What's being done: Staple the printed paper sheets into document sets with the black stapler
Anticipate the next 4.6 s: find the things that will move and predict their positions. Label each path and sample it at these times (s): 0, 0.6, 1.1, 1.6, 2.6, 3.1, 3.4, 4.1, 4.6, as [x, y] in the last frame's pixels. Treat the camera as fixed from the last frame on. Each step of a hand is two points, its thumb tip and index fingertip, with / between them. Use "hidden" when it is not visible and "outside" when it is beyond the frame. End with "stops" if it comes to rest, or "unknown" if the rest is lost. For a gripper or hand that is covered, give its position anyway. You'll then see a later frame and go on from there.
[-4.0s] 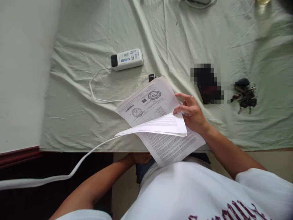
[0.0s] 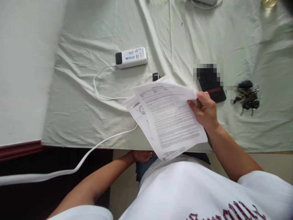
stack of printed paper sheets: [169, 120] [176, 110] [175, 111] [176, 111] [176, 112] [175, 112] [175, 113] [167, 122] [168, 125]
right hand: [189, 101]/[189, 102] [199, 96]/[198, 97] [197, 96]/[196, 98] [196, 96]/[196, 98] [195, 97]/[195, 99] [193, 98]/[194, 100] [193, 98]/[194, 100] [184, 107]/[183, 107] [178, 114]/[179, 95]

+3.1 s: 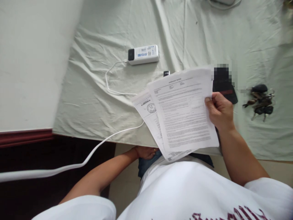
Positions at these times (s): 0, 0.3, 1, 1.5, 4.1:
stack of printed paper sheets: [183, 112] [183, 112] [176, 121] [176, 124] [180, 112]
left hand: [153, 154]/[161, 148] [153, 154]/[161, 148] [153, 155]/[161, 149] [155, 156]/[157, 154] [167, 133]/[172, 127]
right hand: [204, 98]/[204, 100] [204, 98]/[204, 101] [194, 107]/[192, 107] [186, 113]/[189, 94] [206, 126]/[200, 117]

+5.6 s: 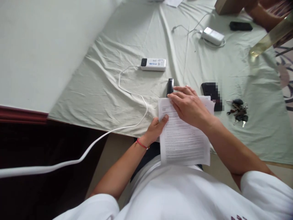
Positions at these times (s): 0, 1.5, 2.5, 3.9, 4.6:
left hand: [168, 115]/[173, 120] [166, 111]/[166, 116] [161, 108]/[163, 111] [174, 117]/[173, 115] [177, 120]/[175, 116]
right hand: [172, 101]/[165, 100] [169, 101]/[163, 96] [192, 99]/[191, 90] [193, 108]/[191, 107] [183, 102]/[175, 97]

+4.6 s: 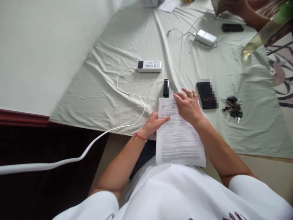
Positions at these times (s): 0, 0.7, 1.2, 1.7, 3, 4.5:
stack of printed paper sheets: [180, 130] [179, 132] [183, 128] [183, 125] [181, 130] [174, 107]
left hand: [173, 117]/[171, 115] [170, 111]/[169, 115] [162, 103]/[158, 107] [163, 105]/[162, 106] [164, 111]/[162, 116] [149, 104]/[144, 101]
right hand: [179, 101]/[172, 96] [170, 99]/[171, 105] [170, 97]/[169, 101] [173, 93]/[171, 95] [186, 102]/[186, 89] [190, 103]/[191, 107]

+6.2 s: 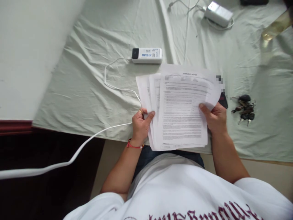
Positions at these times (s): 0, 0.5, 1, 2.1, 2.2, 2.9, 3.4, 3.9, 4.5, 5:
stack of printed paper sheets: [181, 110] [184, 108] [182, 109] [184, 109] [184, 109] [183, 111] [183, 112] [184, 113] [181, 117] [178, 118]
left hand: [155, 112]/[150, 114] [152, 110]/[142, 101] [148, 108]/[151, 107] [150, 110]/[139, 98] [150, 109]/[141, 99] [154, 111]/[151, 105] [149, 109]/[151, 107] [152, 112]/[152, 107] [156, 114]/[155, 104] [158, 112]/[157, 108]
right hand: [199, 105]/[200, 101] [206, 102]/[208, 100] [202, 105]/[204, 103] [209, 102]/[210, 100] [207, 102]/[209, 99] [203, 104]/[204, 103] [212, 99]/[212, 101] [215, 98]/[214, 101] [204, 105]/[207, 101] [200, 105]/[203, 100]

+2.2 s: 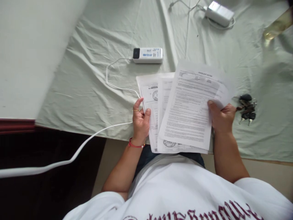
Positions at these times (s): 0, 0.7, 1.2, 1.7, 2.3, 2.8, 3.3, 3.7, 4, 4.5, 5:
stack of printed paper sheets: [185, 109] [183, 110] [183, 111] [184, 112] [181, 116] [178, 117] [176, 113] [181, 101] [197, 88] [196, 115] [190, 112]
left hand: [150, 108]/[142, 98] [154, 111]/[152, 104] [149, 109]/[152, 106] [153, 111]/[153, 107] [156, 113]/[155, 103] [159, 112]/[158, 108] [154, 111]/[152, 109] [162, 110]/[157, 101] [173, 115]/[165, 100] [174, 132]/[172, 117] [172, 132]/[171, 120]
right hand: [208, 101]/[210, 99] [204, 103]/[204, 102] [212, 98]/[212, 100] [215, 98]/[214, 101] [204, 104]/[207, 100] [200, 104]/[204, 100] [196, 107]/[197, 95] [197, 117]/[199, 108] [207, 114]/[212, 96] unknown

